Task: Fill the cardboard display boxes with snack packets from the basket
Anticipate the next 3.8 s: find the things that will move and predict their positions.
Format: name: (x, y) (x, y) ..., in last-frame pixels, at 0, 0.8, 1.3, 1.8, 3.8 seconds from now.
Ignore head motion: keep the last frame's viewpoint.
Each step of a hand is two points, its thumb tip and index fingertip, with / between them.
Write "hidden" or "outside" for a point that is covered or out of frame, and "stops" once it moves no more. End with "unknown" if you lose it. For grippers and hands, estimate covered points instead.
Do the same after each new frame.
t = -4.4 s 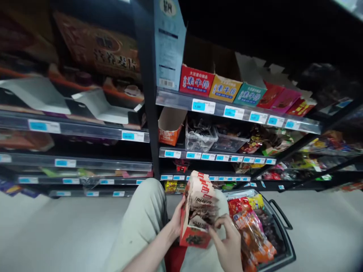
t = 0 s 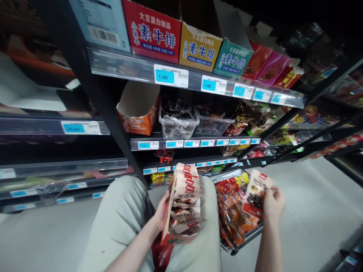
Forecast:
cream and red snack packet: hidden (183, 229) (187, 227) (206, 214) hidden
right hand: (261, 182)/(257, 181) (224, 195)/(221, 194) (199, 232)/(200, 228) (228, 208)/(222, 213) (222, 191)/(220, 190)

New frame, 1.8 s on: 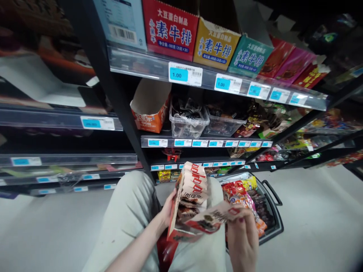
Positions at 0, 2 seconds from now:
right hand: (236, 214)/(230, 218) (228, 194)/(226, 193)

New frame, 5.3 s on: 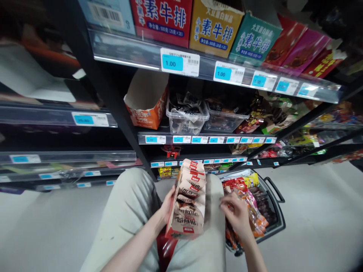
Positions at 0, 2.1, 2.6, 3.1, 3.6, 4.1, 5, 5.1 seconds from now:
cream and red snack packet: hidden hidden hidden (190, 199) (263, 230) (255, 202) hidden hidden
right hand: (220, 200)/(219, 201) (242, 196)/(238, 194) (233, 187)/(233, 187) (205, 201)/(199, 204) (263, 205)/(250, 200) (264, 195)/(266, 194) (230, 192)/(228, 191) (224, 195)/(222, 192)

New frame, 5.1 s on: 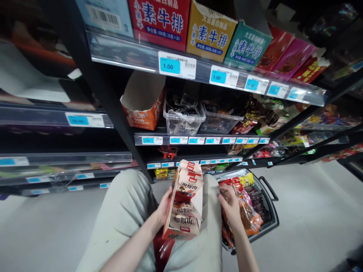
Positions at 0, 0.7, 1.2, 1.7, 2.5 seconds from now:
cream and red snack packet: hidden (213, 213) (250, 210) (229, 194) hidden
right hand: (221, 194)/(218, 191) (232, 189)/(225, 195) (255, 196)/(257, 196) (234, 192)/(233, 191) (196, 223)/(191, 220)

